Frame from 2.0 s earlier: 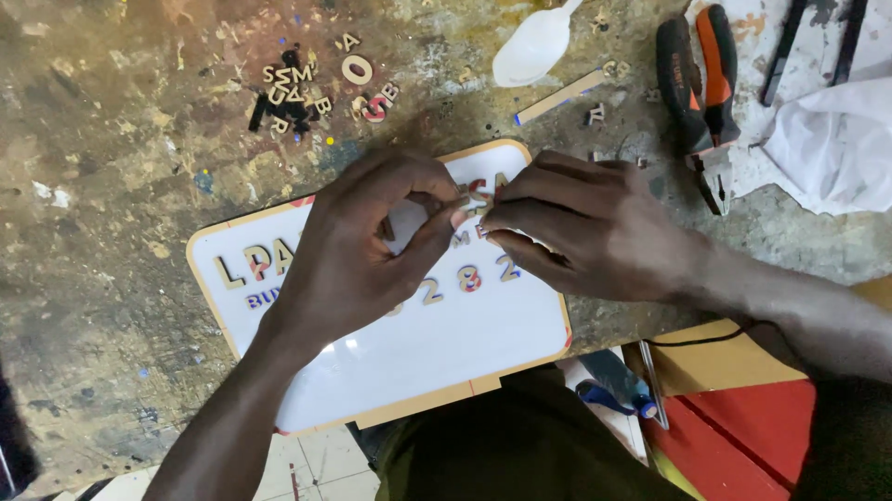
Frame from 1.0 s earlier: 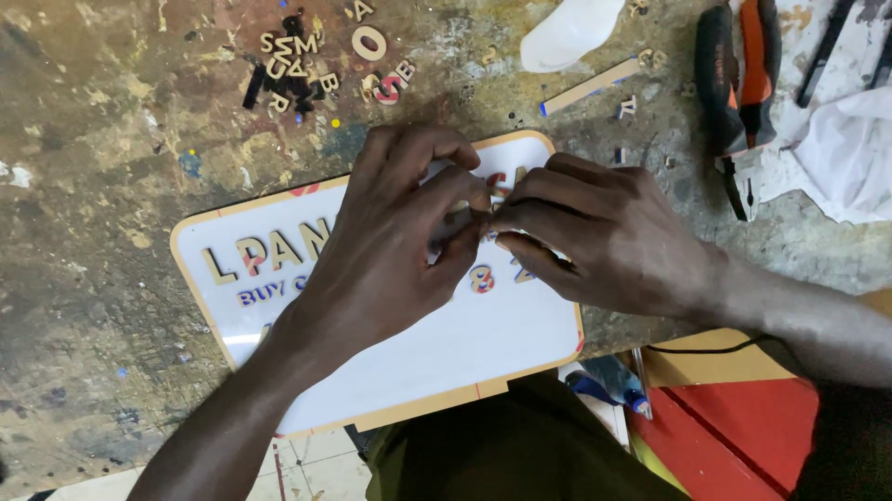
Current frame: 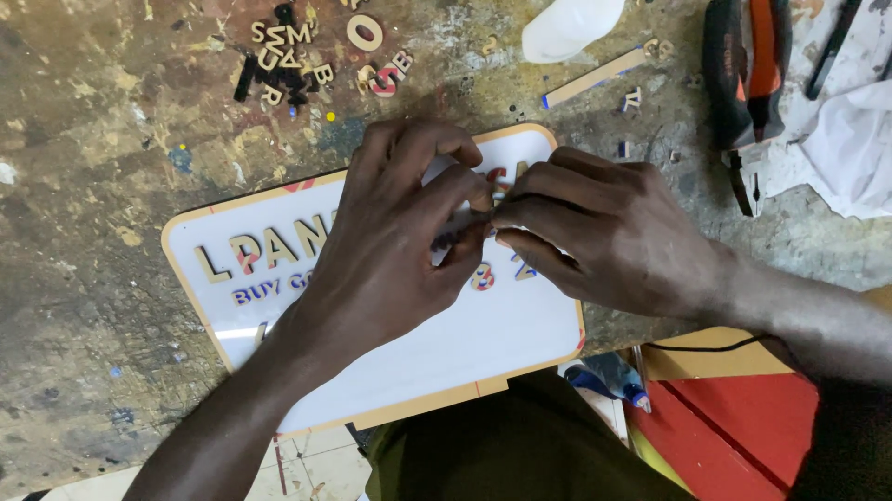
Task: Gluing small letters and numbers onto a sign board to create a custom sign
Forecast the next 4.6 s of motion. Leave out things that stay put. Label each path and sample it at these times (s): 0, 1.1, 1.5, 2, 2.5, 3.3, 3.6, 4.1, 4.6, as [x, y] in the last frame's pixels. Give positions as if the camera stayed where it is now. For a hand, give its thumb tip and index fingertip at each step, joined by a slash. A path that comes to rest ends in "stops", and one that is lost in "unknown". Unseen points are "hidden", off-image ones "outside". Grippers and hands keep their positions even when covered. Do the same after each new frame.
left hand: [466, 225]/[476, 209] [452, 221]/[468, 208] [448, 221]/[468, 206] [451, 219]/[465, 209] [459, 221]/[472, 206] [491, 223]/[501, 218] [478, 226]/[504, 218] [447, 256]/[474, 230] [479, 218]/[498, 210]
right hand: [497, 233]/[494, 219] [492, 231]/[493, 221] [493, 231]/[494, 220] [494, 233]/[494, 220] [516, 221]/[503, 212] [527, 244]/[535, 231] [533, 252]/[524, 235] [528, 246]/[525, 238] [585, 147]/[560, 143]

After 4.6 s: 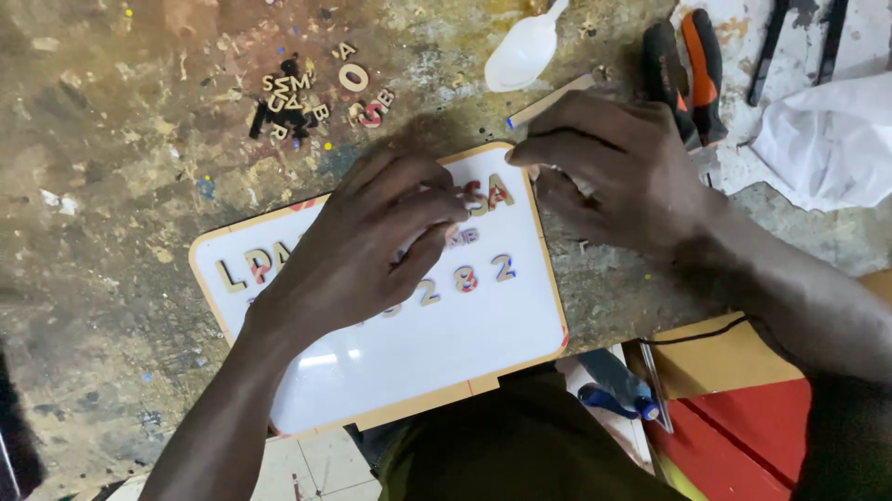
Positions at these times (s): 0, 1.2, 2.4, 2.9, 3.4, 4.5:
tiny blue-faced wooden letter: hidden hidden [640, 84] [522, 180] [477, 211] [408, 182]
left hand: [450, 224]/[465, 215] [426, 184]/[429, 183] [439, 191]/[439, 179] [462, 210]/[461, 180] [468, 216]/[471, 213] [404, 181]/[399, 159]
right hand: [537, 159]/[514, 156] [677, 9]/[727, 72] [661, 96]/[667, 88] [527, 189]/[536, 182] [493, 227]/[489, 216] [425, 180]/[408, 175]

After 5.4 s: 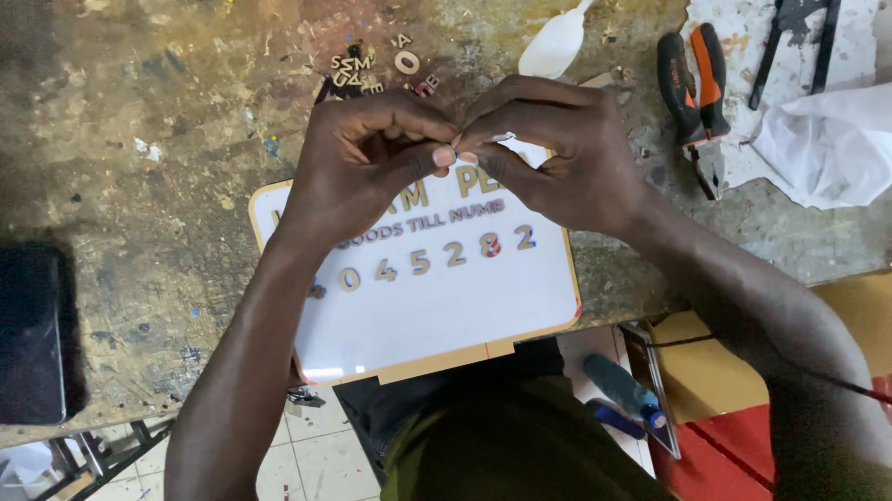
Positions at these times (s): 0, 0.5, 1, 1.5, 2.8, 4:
tiny blue-faced wooden letter: [457, 145] [457, 149] [457, 128] [461, 131] [466, 143] [434, 129]
left hand: [457, 155]/[452, 141] [456, 161]/[446, 148] [456, 139]/[453, 122] [451, 140]/[452, 112] [454, 144]/[464, 132] [433, 137]/[427, 113]
right hand: [463, 149]/[459, 142] [468, 146]/[462, 150] [481, 133]/[463, 124] [479, 127]/[469, 129] [491, 137]/[478, 144] [530, 130]/[527, 138]

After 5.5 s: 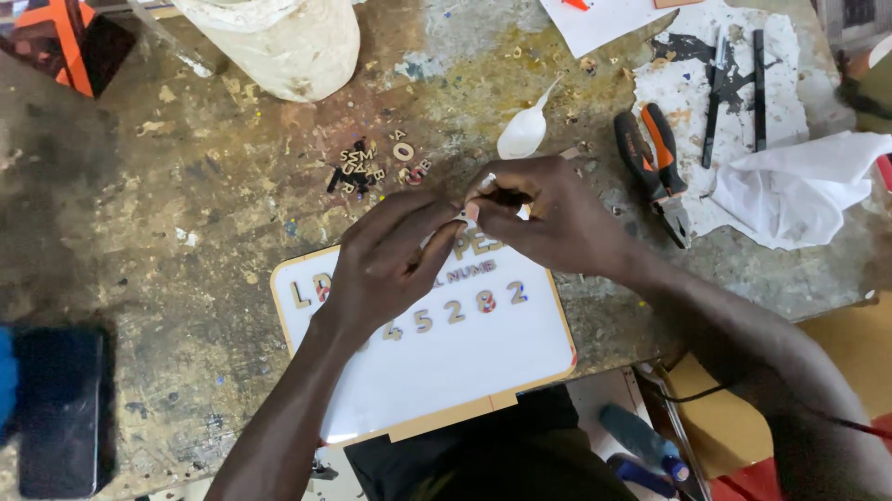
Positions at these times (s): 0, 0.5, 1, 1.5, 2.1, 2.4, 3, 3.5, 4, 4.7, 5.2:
white plastic glue bottle: [523, 132] [523, 132] [540, 120] [587, 98] [580, 120] [571, 136] [556, 164] stops
tiny blue-faced wooden letter: [461, 214] [463, 222] [469, 234] [460, 245] [469, 254] [473, 257] [482, 269] stops
left hand: [455, 217]/[457, 211] [457, 227]/[456, 215] [462, 239]/[464, 230] [460, 250]/[459, 246] [469, 262]/[462, 257] [473, 265]/[470, 259] [477, 274]/[481, 268] stops
right hand: [482, 209]/[480, 214] [611, 86]/[650, 51] [550, 135]/[522, 103] [592, 101]/[589, 97] [580, 116]/[576, 120] [566, 133]/[567, 138] [527, 171]/[558, 174] [523, 173]/[550, 176] stops

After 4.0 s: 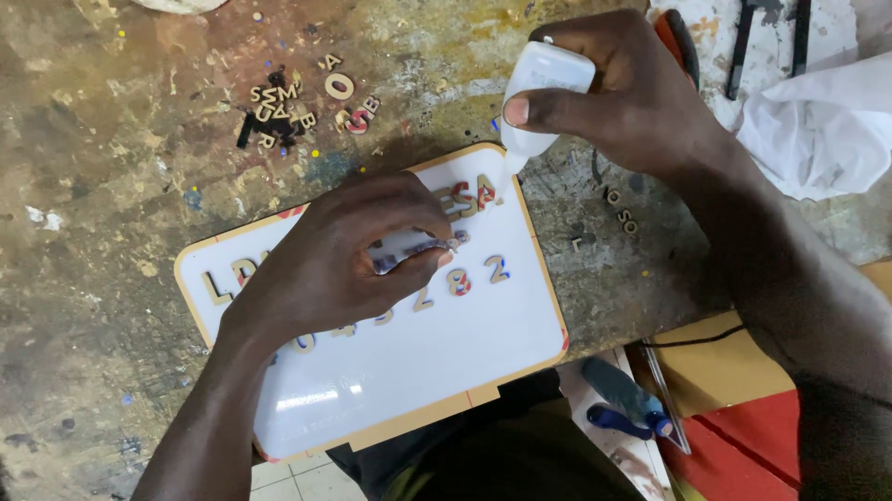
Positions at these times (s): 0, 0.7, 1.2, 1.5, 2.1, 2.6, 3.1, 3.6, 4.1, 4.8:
white plastic glue bottle: [541, 97] [540, 104] [540, 102] [547, 95] [547, 99] [547, 98] [545, 103] [552, 86] [530, 44] [481, 62]
tiny blue-faced wooden letter: [452, 246] [452, 246] [453, 246] [453, 246] [453, 246] [453, 245] [452, 247] [453, 246] [456, 243] [404, 169]
left hand: [445, 250]/[452, 244] [445, 250]/[452, 244] [447, 250]/[452, 242] [445, 250]/[454, 243] [445, 250]/[456, 242] [445, 250]/[454, 243] [447, 250]/[453, 245] [445, 250]/[454, 243] [446, 249]/[452, 241] [402, 187]/[400, 168]
right hand: [498, 109]/[543, 117] [499, 120]/[540, 119] [500, 114]/[540, 118] [508, 107]/[507, 86] [508, 110]/[530, 96] [510, 112]/[519, 91] [509, 116]/[514, 97] [523, 92]/[531, 57] [516, 68]/[612, 78] [562, 59]/[541, 23]

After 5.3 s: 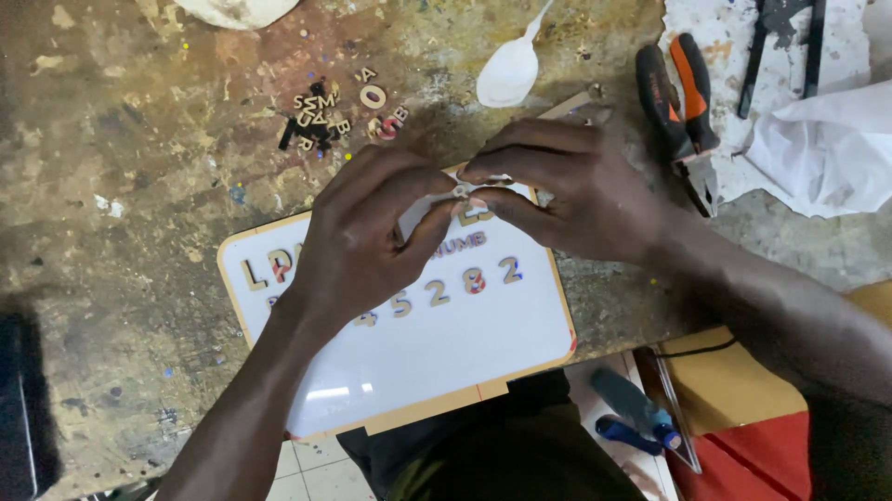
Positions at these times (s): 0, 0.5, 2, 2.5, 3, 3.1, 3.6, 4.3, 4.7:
tiny blue-faced wooden letter: [461, 189] [462, 196] [509, 232] [503, 233] stops
left hand: [456, 200]/[450, 186] [456, 196]/[452, 191] [473, 236]/[481, 231] [477, 248]/[492, 230] [471, 241]/[494, 227] [472, 241]/[495, 227] [470, 244]/[494, 227] [479, 247]/[490, 223] [476, 245]/[497, 220]
right hand: [472, 197]/[465, 173] [470, 197]/[469, 189] [529, 232]/[523, 223] [520, 233]/[520, 227] [511, 234]/[513, 223] stops

